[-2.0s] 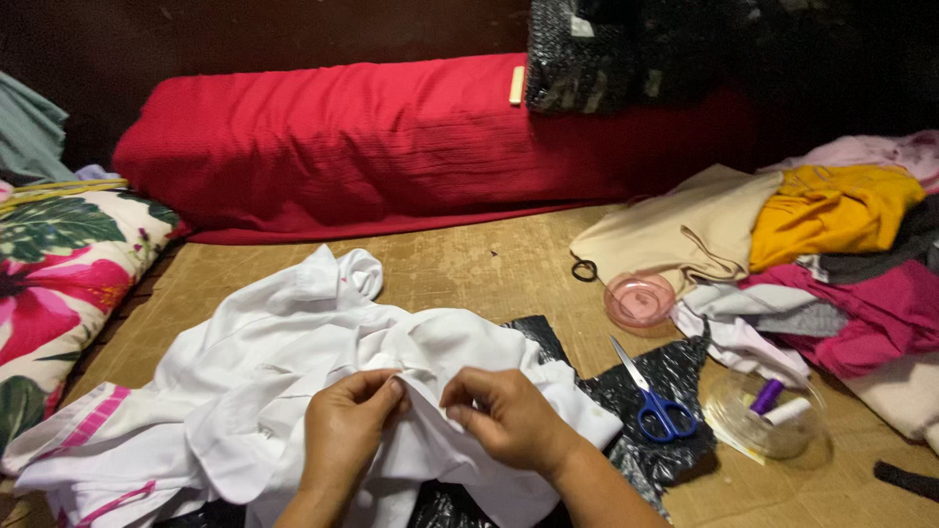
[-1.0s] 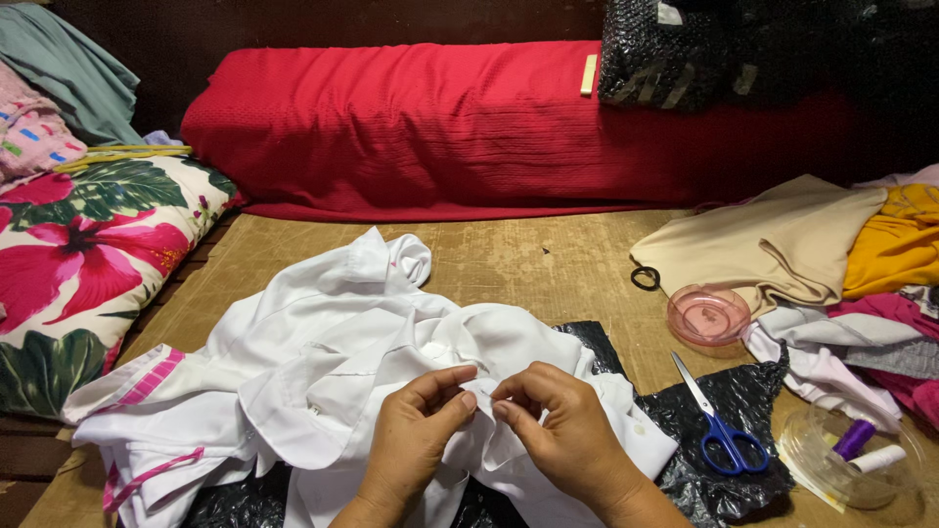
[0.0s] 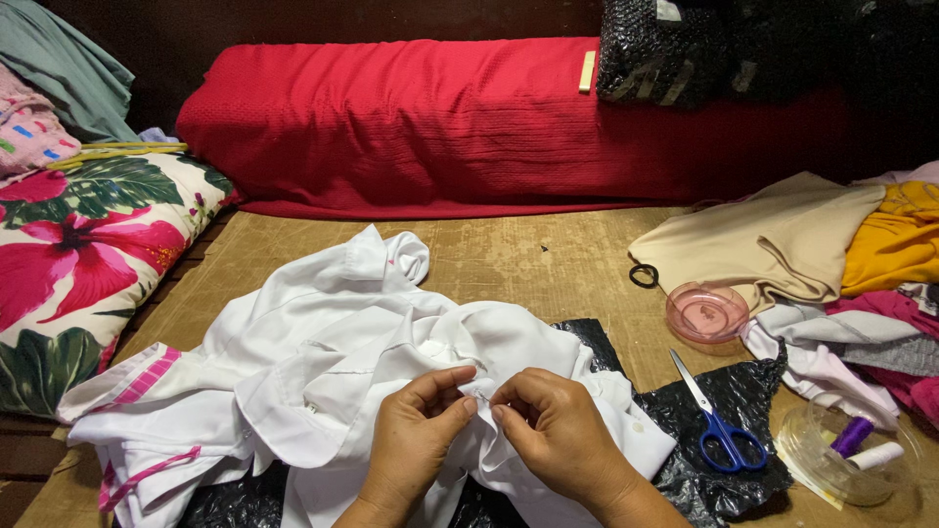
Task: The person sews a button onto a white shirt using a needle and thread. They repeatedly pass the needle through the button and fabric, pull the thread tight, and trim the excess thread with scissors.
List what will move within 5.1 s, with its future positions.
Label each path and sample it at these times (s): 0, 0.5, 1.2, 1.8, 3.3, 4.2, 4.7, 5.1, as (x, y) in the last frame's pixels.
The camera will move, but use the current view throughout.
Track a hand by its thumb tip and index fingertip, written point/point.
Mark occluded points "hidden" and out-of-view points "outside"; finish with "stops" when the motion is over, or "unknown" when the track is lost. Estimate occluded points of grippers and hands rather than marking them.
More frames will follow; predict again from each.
left hand: (476, 402)/(476, 372) (469, 395)/(475, 373) (469, 394)/(475, 376) (480, 403)/(482, 374) (490, 431)/(486, 387) (495, 434)/(497, 394) (482, 418)/(478, 379) (472, 407)/(468, 373)

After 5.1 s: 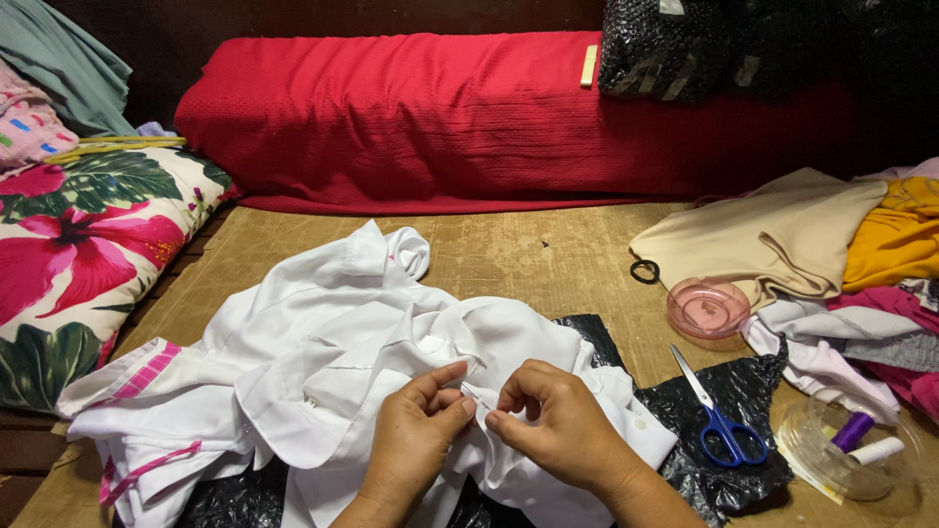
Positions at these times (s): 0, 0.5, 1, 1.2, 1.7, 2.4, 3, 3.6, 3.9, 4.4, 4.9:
sewing needle with white thread: (486, 409) (500, 416) (484, 413) (495, 415) (504, 385) (488, 409) stops
right hand: (492, 421)/(507, 410) (508, 424)/(516, 424) (489, 423)/(498, 420) (502, 425)/(509, 421) (511, 391)/(513, 389) (498, 418)/(496, 410) stops

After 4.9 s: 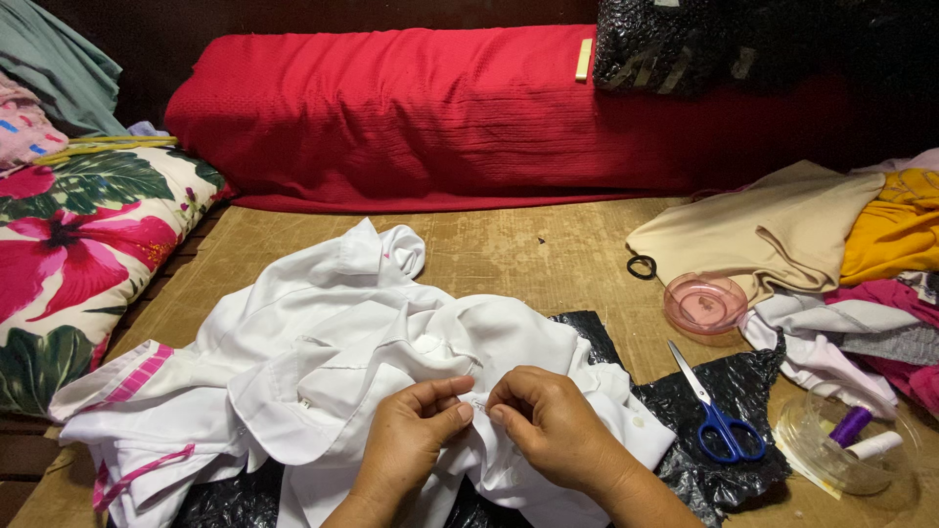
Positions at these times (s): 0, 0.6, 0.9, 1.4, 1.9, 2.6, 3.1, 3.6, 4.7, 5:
left hand: (470, 409)/(471, 386) (469, 409)/(470, 385) (470, 410)/(471, 386) (470, 409)/(471, 385) (470, 407)/(470, 382) (471, 408)/(472, 384) (470, 408)/(473, 385) (471, 409)/(474, 385) (478, 414)/(470, 377) (482, 424)/(461, 369)
right hand: (495, 414)/(497, 414) (494, 414)/(497, 414) (492, 412)/(495, 412) (489, 414)/(494, 412) (492, 415)/(495, 414) (494, 415)/(496, 417) (490, 414)/(493, 414) (491, 415)/(494, 415) (484, 416)/(478, 402) (488, 423)/(483, 417)

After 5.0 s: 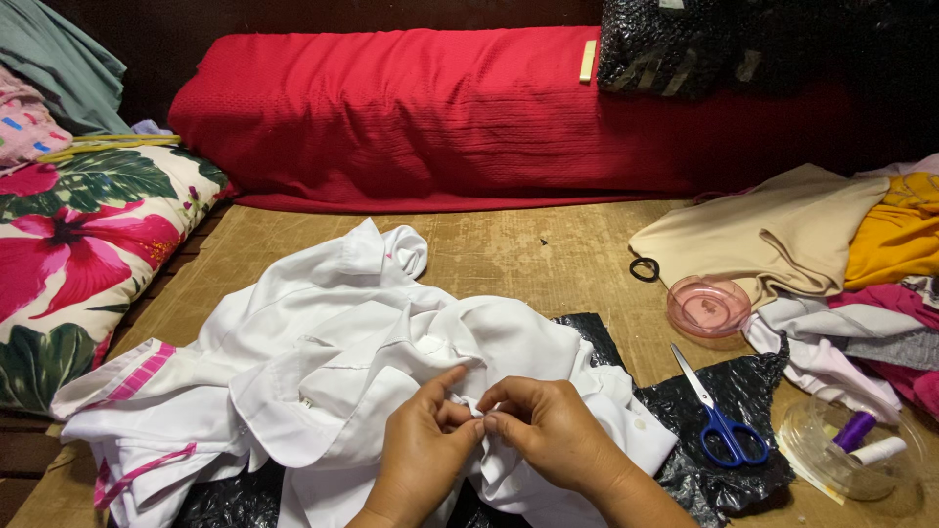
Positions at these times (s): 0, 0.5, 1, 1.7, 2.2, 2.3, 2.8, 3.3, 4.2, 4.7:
sewing needle with white thread: (478, 409) (496, 385) (568, 341) (593, 329) (511, 395) (503, 402) (491, 407) (482, 402) stops
left hand: (484, 424)/(462, 368) (486, 428)/(480, 391) (497, 440)/(488, 431) (482, 436)/(479, 423) (474, 421)/(470, 405) (472, 417)/(467, 400) (475, 419)/(469, 402) (481, 433)/(459, 376) (483, 409)/(476, 401) (474, 407)/(469, 403)
right hand: (490, 423)/(484, 417) (515, 368)/(508, 378) (574, 334)/(568, 345) (595, 330)/(595, 324) (519, 397)/(520, 394) (515, 403)/(513, 400) (504, 407)/(504, 405) (493, 403)/(488, 399) (496, 399)/(493, 397) (501, 408)/(493, 404)

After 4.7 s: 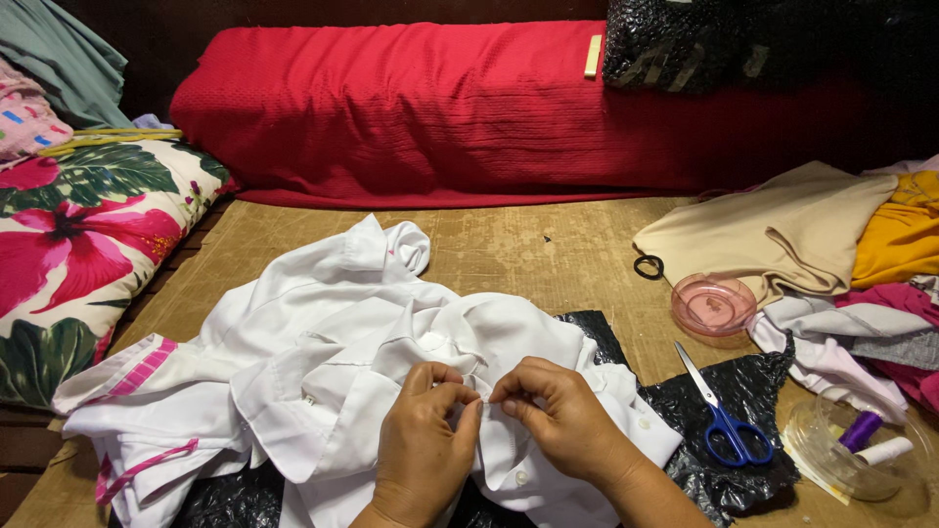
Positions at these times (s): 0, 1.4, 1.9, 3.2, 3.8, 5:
sewing needle with white thread: (486, 402) (491, 393) (484, 391) (633, 321) (647, 320) (685, 332)
left hand: (477, 406)/(473, 402) (487, 415)/(485, 404) (488, 418)/(485, 412) (499, 426)/(491, 421) (503, 431)/(496, 419) (483, 434)/(476, 435)
right hand: (504, 407)/(497, 403) (503, 394)/(497, 395) (497, 394)/(491, 398) (653, 309)/(645, 312) (667, 310)/(661, 311) (717, 300)/(713, 301)

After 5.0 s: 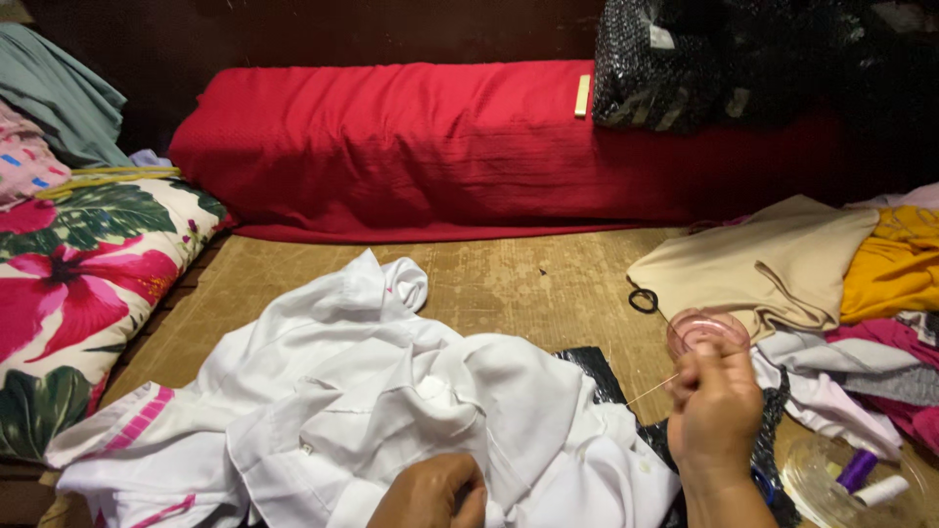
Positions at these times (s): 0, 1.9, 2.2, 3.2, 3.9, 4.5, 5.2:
white shirt: (414, 408) (410, 395) (401, 396) (390, 404) (399, 404) stops
sewing needle with white thread: (675, 377) hidden (487, 450) (486, 453) hidden hidden hidden
left hand: (479, 487)/(471, 487) (469, 486)/(478, 466) (454, 496)/(462, 462) (455, 489)/(448, 488) (509, 523)/(499, 451) outside/(506, 491) (506, 494)/(509, 499)
right hand: (704, 345)/(701, 346) (502, 477)/(520, 483) (500, 445)/(510, 454) (487, 447)/(501, 451) (561, 384)/(472, 370) (525, 421)/(489, 368) (505, 453)/(508, 368)

